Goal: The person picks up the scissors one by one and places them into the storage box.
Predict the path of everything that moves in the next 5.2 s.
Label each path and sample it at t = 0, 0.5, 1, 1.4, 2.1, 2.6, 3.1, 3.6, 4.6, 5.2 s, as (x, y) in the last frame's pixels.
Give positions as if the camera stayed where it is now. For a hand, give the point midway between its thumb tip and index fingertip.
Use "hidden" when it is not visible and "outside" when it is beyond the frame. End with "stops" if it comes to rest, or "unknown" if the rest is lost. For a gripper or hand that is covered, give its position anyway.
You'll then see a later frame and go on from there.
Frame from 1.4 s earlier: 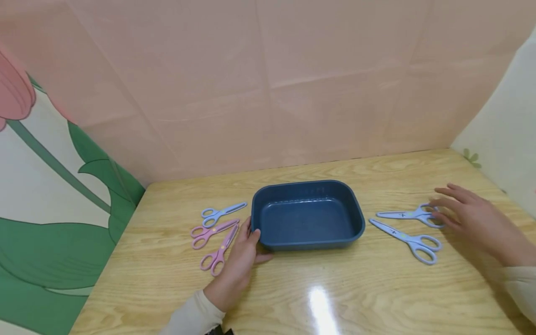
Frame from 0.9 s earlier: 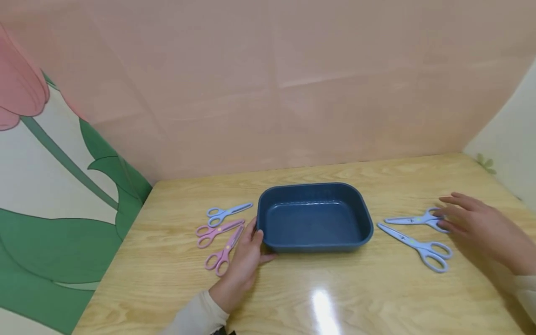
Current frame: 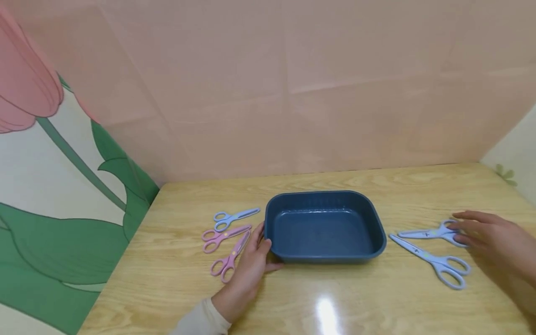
large light blue scissors: (435, 234) (435, 231) (438, 227) (436, 223) (435, 224) (436, 224) (435, 223) (435, 221) (433, 217) (430, 216)
right hand: (461, 235) (465, 232) (466, 228) (463, 225) (464, 228) (465, 229) (465, 226) (465, 224) (463, 224) (461, 221)

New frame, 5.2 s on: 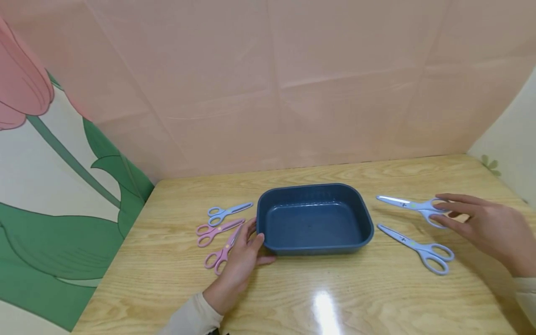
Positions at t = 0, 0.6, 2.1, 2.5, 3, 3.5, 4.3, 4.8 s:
large light blue scissors: (416, 207) (415, 206) (415, 203) (411, 203) (407, 205) (403, 206) (394, 206) (383, 207)
right hand: (446, 211) (443, 210) (446, 208) (442, 208) (438, 209) (433, 211) (425, 211) (412, 210)

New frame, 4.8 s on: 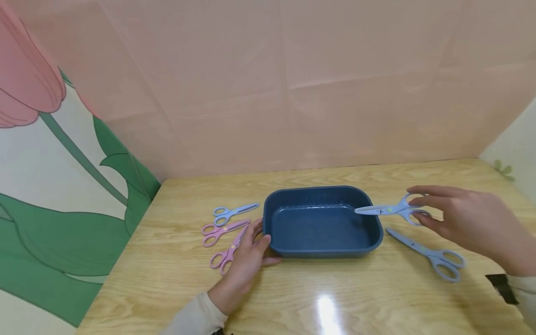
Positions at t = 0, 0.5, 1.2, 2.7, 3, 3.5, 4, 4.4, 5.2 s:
large light blue scissors: (393, 210) (388, 210) (373, 215) (350, 222) (349, 223) (350, 223) (346, 225) (345, 227) (343, 231)
right hand: (423, 214) (417, 212) (394, 216) (375, 222) (374, 222) (374, 220) (371, 224) (371, 227) (369, 231)

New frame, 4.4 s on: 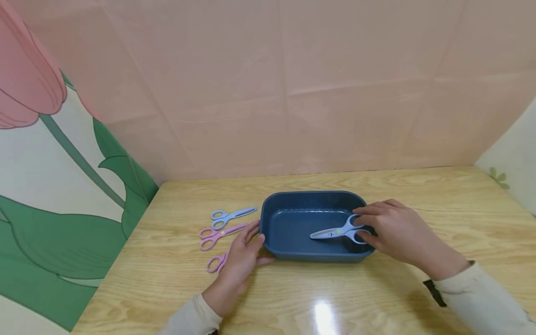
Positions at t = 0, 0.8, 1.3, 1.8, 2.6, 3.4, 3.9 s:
large light blue scissors: (341, 232) (339, 235) (331, 239) stops
right hand: (366, 232) (365, 235) (366, 231) (384, 220) (418, 239) (453, 270) (454, 262)

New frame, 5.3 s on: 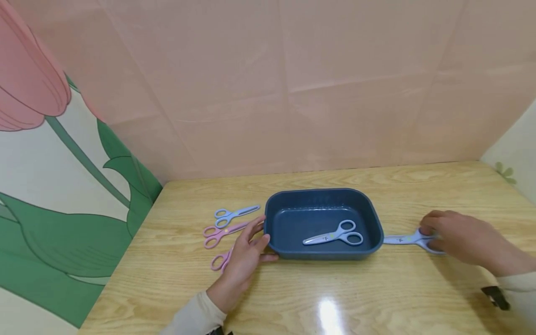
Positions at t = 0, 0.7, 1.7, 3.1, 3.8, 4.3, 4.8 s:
large light blue scissors: (411, 240) (406, 240) (404, 230) (406, 232) (405, 228) (406, 222) (408, 213)
right hand: (436, 242) (431, 244) (428, 229) (432, 233) (433, 230) (433, 226) (436, 214)

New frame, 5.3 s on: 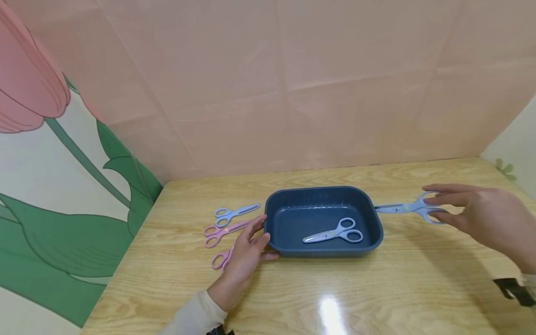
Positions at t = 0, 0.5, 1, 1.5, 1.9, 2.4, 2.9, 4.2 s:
large light blue scissors: (410, 207) (418, 205) (411, 207) (406, 207) (398, 209) (383, 212) (371, 215) (356, 219)
right hand: (441, 211) (443, 211) (441, 212) (435, 211) (426, 215) (408, 213) (394, 214) (378, 217)

